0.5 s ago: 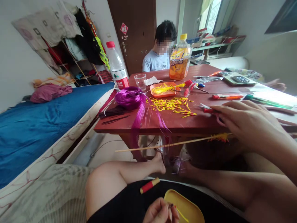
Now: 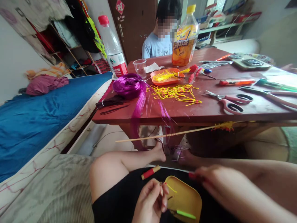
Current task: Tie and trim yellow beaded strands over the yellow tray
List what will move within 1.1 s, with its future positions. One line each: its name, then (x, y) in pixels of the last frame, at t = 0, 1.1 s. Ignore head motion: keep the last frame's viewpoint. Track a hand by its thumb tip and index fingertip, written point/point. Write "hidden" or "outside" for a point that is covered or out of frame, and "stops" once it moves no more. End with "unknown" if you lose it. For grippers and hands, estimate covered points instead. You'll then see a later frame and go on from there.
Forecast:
red lighter: (194, 176) (184, 214)
left hand: (159, 184)/(159, 194) (183, 203)/(180, 214)
right hand: (205, 178)/(198, 181) (180, 202)/(187, 212)

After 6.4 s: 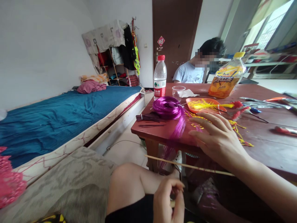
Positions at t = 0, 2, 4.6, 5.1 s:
left hand: (182, 188)/(184, 187) (198, 198)/(195, 202) (162, 121)/(163, 123) (170, 119)/(168, 122)

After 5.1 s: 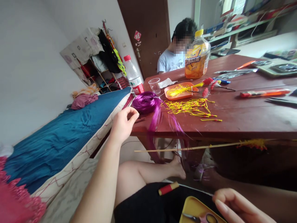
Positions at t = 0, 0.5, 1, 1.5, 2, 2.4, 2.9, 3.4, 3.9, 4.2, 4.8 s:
thin dark wire stem: (138, 120) (196, 216) hidden hidden hidden hidden hidden hidden hidden hidden hidden
left hand: (140, 117)/(140, 120) (193, 215)/(188, 200) (191, 212)/(191, 219) (189, 211)/outside (190, 212)/outside (192, 214)/outside (194, 219)/outside (189, 214)/outside (190, 218)/outside (186, 213)/outside (183, 210)/outside

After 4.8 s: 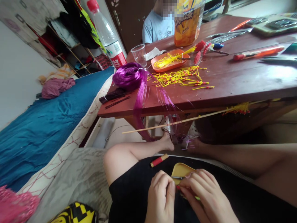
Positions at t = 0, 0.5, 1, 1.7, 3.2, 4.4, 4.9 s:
red lighter: (181, 191) (181, 191) (181, 191) (181, 191) (183, 191) (187, 190) (187, 191)
left hand: (171, 179)/(174, 194) (171, 178)/(174, 194) (170, 181)/(171, 171) (173, 185)/(176, 193) (157, 174)/(160, 190) (167, 181)/(170, 206) (167, 182)/(170, 206)
right hand: (186, 185)/(182, 189) (184, 184)/(180, 184) (186, 184)/(183, 185) (188, 189)/(185, 188) (193, 188)/(185, 187) (184, 177)/(191, 197) (183, 177)/(186, 192)

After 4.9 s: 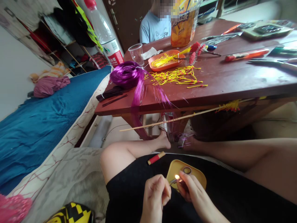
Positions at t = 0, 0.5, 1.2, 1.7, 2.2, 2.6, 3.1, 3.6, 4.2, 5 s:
red lighter: (182, 184) (182, 184) (181, 193) stops
yellow beaded strand: (197, 86) (197, 86) (197, 86) (194, 84) (177, 189) (180, 187) (184, 186) (189, 183) (192, 174) (191, 173)
thin dark wire stem: (172, 181) (172, 181) (168, 178) (169, 175) (177, 178) (183, 180) (189, 179) (191, 171) (193, 165) (191, 164)
left hand: (163, 176)/(166, 200) (163, 177)/(165, 200) (159, 173)/(162, 194) (160, 170)/(163, 191) (162, 163)/(168, 184) (180, 181)/(184, 189) (190, 186)/(190, 194) (192, 186)/(191, 195) (191, 185)/(192, 192) (192, 185)/(186, 191)
right hand: (178, 172)/(181, 186) (178, 172)/(182, 187) (192, 167)/(186, 168) (200, 82)/(204, 89) (182, 192)/(174, 193) (208, 183)/(192, 174) (214, 188)/(193, 181) (208, 192)/(188, 182) (185, 180)/(189, 191) (187, 177)/(189, 188)

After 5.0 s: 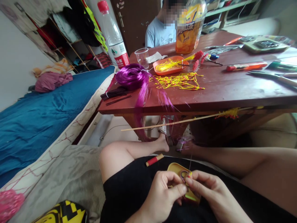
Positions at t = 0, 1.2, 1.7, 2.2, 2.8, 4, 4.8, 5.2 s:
yellow beaded strand: (189, 175) (194, 187) (186, 176) (179, 168) hidden (185, 172) hidden hidden
thin dark wire stem: (190, 166) hidden hidden (184, 178) hidden (185, 153) (192, 188) (184, 156)
left hand: (190, 187)/(184, 193) (183, 198)/(188, 198) (182, 190)/(183, 192) (179, 180)/(183, 189) (182, 172)/(184, 178) (181, 176)/(191, 185) (188, 175)/(186, 177) (185, 178)/(192, 185)
right hand: (185, 179)/(187, 189) (213, 219)/(189, 210) (204, 200)/(183, 196) (178, 170)/(181, 177) (187, 166)/(180, 171) (179, 164)/(186, 171) (197, 181)/(190, 186) (180, 158)/(185, 166)

